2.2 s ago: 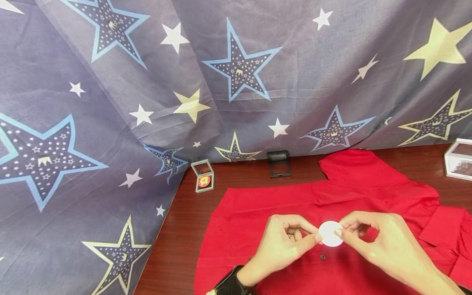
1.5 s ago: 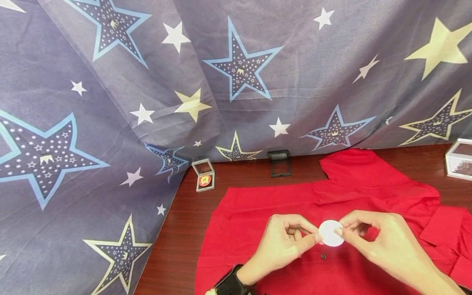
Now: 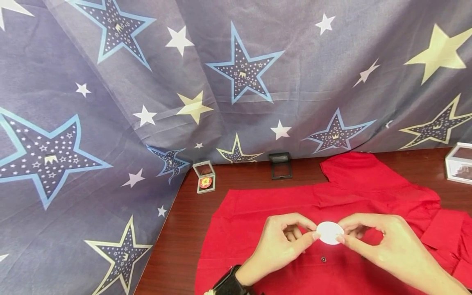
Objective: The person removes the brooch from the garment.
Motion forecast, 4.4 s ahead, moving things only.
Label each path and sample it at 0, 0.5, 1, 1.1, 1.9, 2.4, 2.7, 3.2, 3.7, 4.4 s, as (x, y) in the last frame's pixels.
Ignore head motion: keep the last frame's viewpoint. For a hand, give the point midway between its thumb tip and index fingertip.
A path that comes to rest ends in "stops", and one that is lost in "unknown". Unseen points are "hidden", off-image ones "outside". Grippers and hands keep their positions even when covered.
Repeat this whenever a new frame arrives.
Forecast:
round white brooch with green cartoon: (330, 233) (326, 228) (328, 227) (328, 227) (333, 237) (334, 237) (335, 236) (333, 244) (332, 255) (321, 234)
left hand: (307, 231) (305, 229) (306, 228) (306, 228) (309, 242) (312, 243) (317, 244) (309, 231) (313, 245) (301, 229)
right hand: (328, 234) (330, 228) (331, 224) (331, 225) (330, 233) (331, 231) (330, 230) (328, 235) (322, 246) (324, 233)

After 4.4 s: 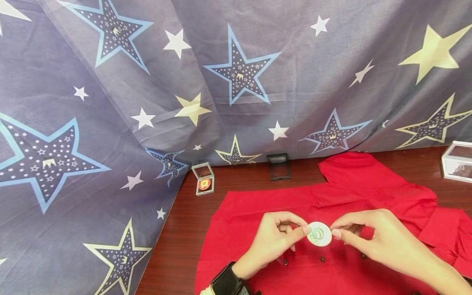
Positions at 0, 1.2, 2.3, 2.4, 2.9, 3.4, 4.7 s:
round white brooch with green cartoon: (319, 234) (320, 220) (326, 243) (327, 246) (323, 241) (322, 236) (313, 215)
left hand: (300, 229) (300, 219) (305, 237) (306, 241) (302, 238) (301, 234) (294, 214)
right hand: (322, 233) (320, 225) (327, 241) (327, 243) (325, 241) (324, 239) (327, 223)

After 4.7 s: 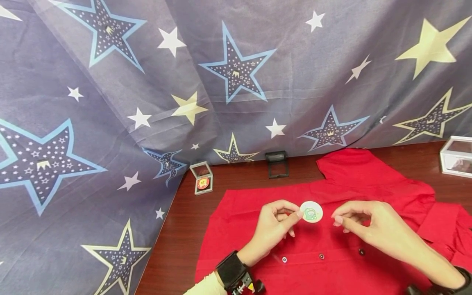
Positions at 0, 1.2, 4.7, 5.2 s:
round white brooch with green cartoon: (311, 212) (354, 199) hidden (457, 162)
left hand: (292, 212) (289, 218) (278, 214) (297, 214)
right hand: (324, 221) (352, 200) unknown

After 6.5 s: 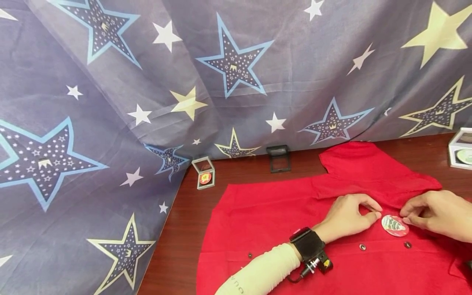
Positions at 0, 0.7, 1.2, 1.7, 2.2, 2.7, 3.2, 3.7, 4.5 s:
round Christmas tree brooch: (395, 225) (394, 226) (397, 226) (397, 228) (398, 230) (398, 235) (400, 237) stops
left hand: (368, 212) (373, 220) (374, 221) (375, 224) (377, 229) (374, 233) (375, 237) (376, 238) (378, 240)
right hand: (392, 219) (390, 223) (395, 224) (396, 225) (397, 229) (393, 237) (393, 239) stops

